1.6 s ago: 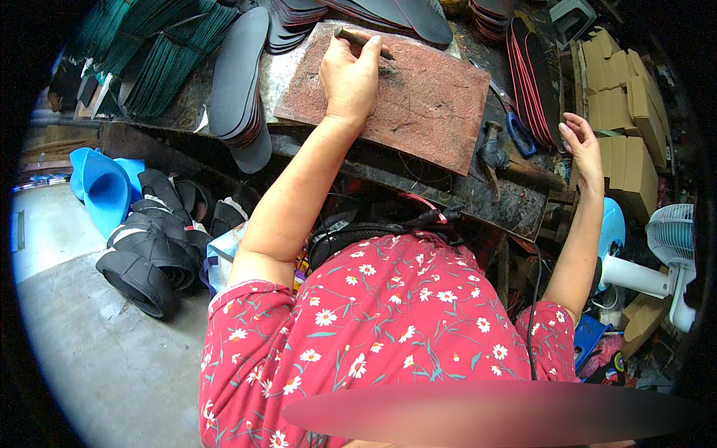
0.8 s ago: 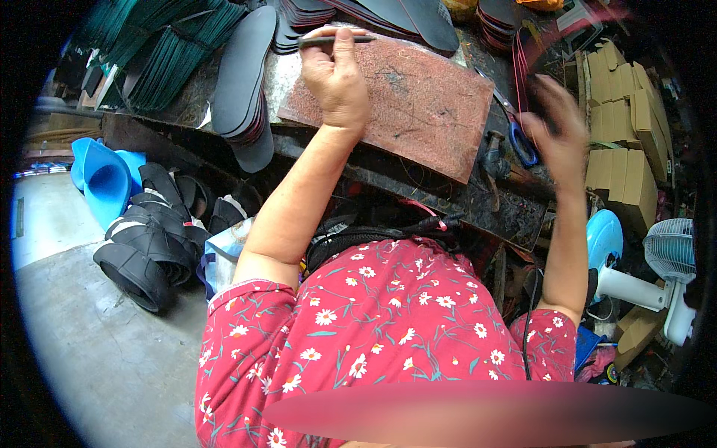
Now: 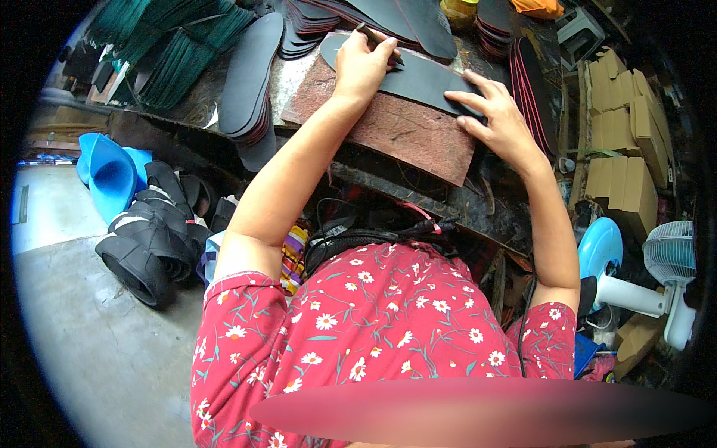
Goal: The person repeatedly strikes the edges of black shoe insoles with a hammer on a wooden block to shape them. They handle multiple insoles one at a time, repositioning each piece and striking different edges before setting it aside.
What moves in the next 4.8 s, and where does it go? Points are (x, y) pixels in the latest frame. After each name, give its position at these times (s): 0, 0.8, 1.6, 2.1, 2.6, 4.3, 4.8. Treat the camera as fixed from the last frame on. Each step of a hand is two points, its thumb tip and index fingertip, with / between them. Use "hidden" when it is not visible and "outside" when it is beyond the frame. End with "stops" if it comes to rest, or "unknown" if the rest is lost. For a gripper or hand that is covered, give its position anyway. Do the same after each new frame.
metal hole punch: (379, 39) (396, 41) (414, 40) (412, 43) (414, 44) (396, 27) (414, 38)
cobbler's hammer with wooden handle: (493, 174) (521, 87) (555, 52) (508, 78) (505, 87) (499, 98) (567, 48)
left hand: (394, 39)/(390, 42) (413, 43)/(406, 42) (430, 49)/(418, 43) (427, 46)/(420, 44) (431, 45)/(425, 47) (417, 29)/(414, 32) (426, 47)/(414, 42)
right hand: (465, 120)/(456, 89) (541, 112)/(539, 91) (551, 82)/(554, 51) (527, 96)/(528, 76) (523, 104)/(525, 87) (511, 117)/(512, 101) (576, 79)/(571, 48)

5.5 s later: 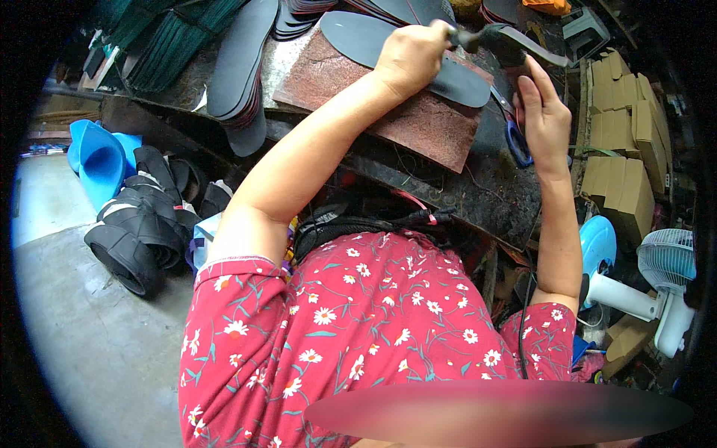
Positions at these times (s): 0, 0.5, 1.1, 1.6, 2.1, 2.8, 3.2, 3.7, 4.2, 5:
metal hole punch: (449, 39) (455, 46) (456, 39) (467, 53) (402, 23) (408, 23) (454, 41) (461, 47) (463, 47) (414, 25)
cobbler's hammer with wooden handle: (510, 56) (511, 59) (524, 69) (527, 65) (504, 82) (528, 60) (516, 60) (517, 64) (536, 60) (573, 50)
left hand: (446, 41)/(440, 33) (457, 53)/(452, 44) (456, 45)/(449, 36) (471, 63)/(458, 49) (418, 27)/(411, 29) (427, 25)/(421, 27) (447, 42)/(441, 36) (461, 53)/(450, 42) (464, 56)/(458, 42) (432, 32)/(420, 29)
right hand: (517, 78)/(520, 59) (521, 80)/(524, 61) (531, 96)/(536, 79) (535, 89)/(534, 68) (515, 99)/(516, 87) (540, 86)/(541, 69) (523, 80)/(525, 60) (523, 88)/(525, 69) (542, 93)/(543, 64) (580, 87)/(578, 61)

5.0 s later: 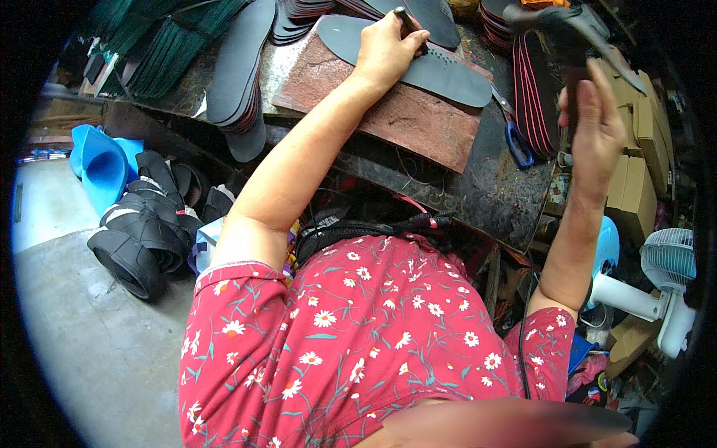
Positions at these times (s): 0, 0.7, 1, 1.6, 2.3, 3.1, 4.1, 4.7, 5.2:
metal hole punch: (411, 27) (436, 34) (421, 31) (402, 19) (433, 31) (402, 20) (433, 33) (355, 27) (338, 24)
cobbler's hammer with wooden handle: (571, 48) (587, 64) (564, 59) (505, 83) (513, 61) (503, 83) (504, 166) (502, 171) (502, 171)
black insole with red underside: (411, 65) (408, 62) (413, 66) (410, 62) (405, 59) (410, 63) (399, 52) (398, 42) outside
left hand: (429, 34)/(418, 31) (447, 43)/(437, 36) (435, 34)/(426, 35) (419, 14)/(416, 18) (438, 39)/(428, 32) (423, 22)/(415, 25) (443, 43)/(428, 35) (378, 23)/(366, 25) (354, 14)/(346, 16)
right hand: (579, 86)/(577, 59) (570, 91)/(573, 60) (572, 92)/(571, 69) (520, 98)/(522, 84) (524, 83)/(526, 65) (515, 98)/(517, 84) (519, 185)/(520, 161) (493, 83)/(474, 64) (541, 1)/outside

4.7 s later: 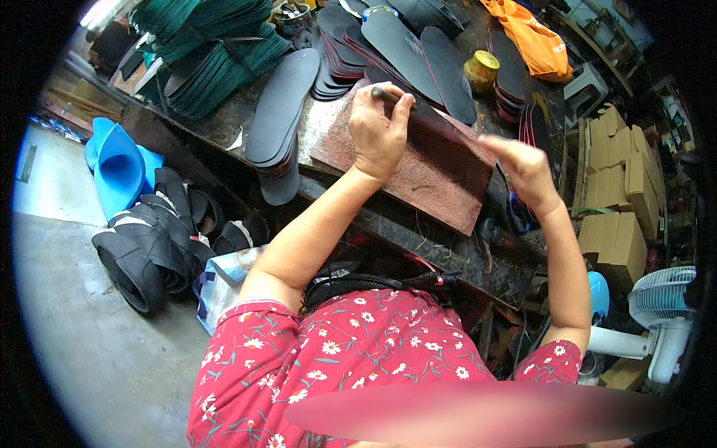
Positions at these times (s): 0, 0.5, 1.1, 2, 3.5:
metal hole punch: (391, 97) (376, 92) (393, 93) (392, 114) (405, 105)
black insole with red underside: (435, 125) (463, 67) (440, 72) (461, 87) (461, 87)
black insole with red underside: (540, 137) hidden hidden (546, 164) (432, 134)
left hand: (411, 97)/(400, 97) (391, 85)/(384, 85) (410, 91)/(402, 92) (403, 112)/(400, 110) (418, 104)/(414, 104)
right hand: (499, 157)/(485, 140) (547, 79)/(545, 55) (470, 117)/(457, 95) (550, 183)/(553, 174) (473, 182)/(463, 155)

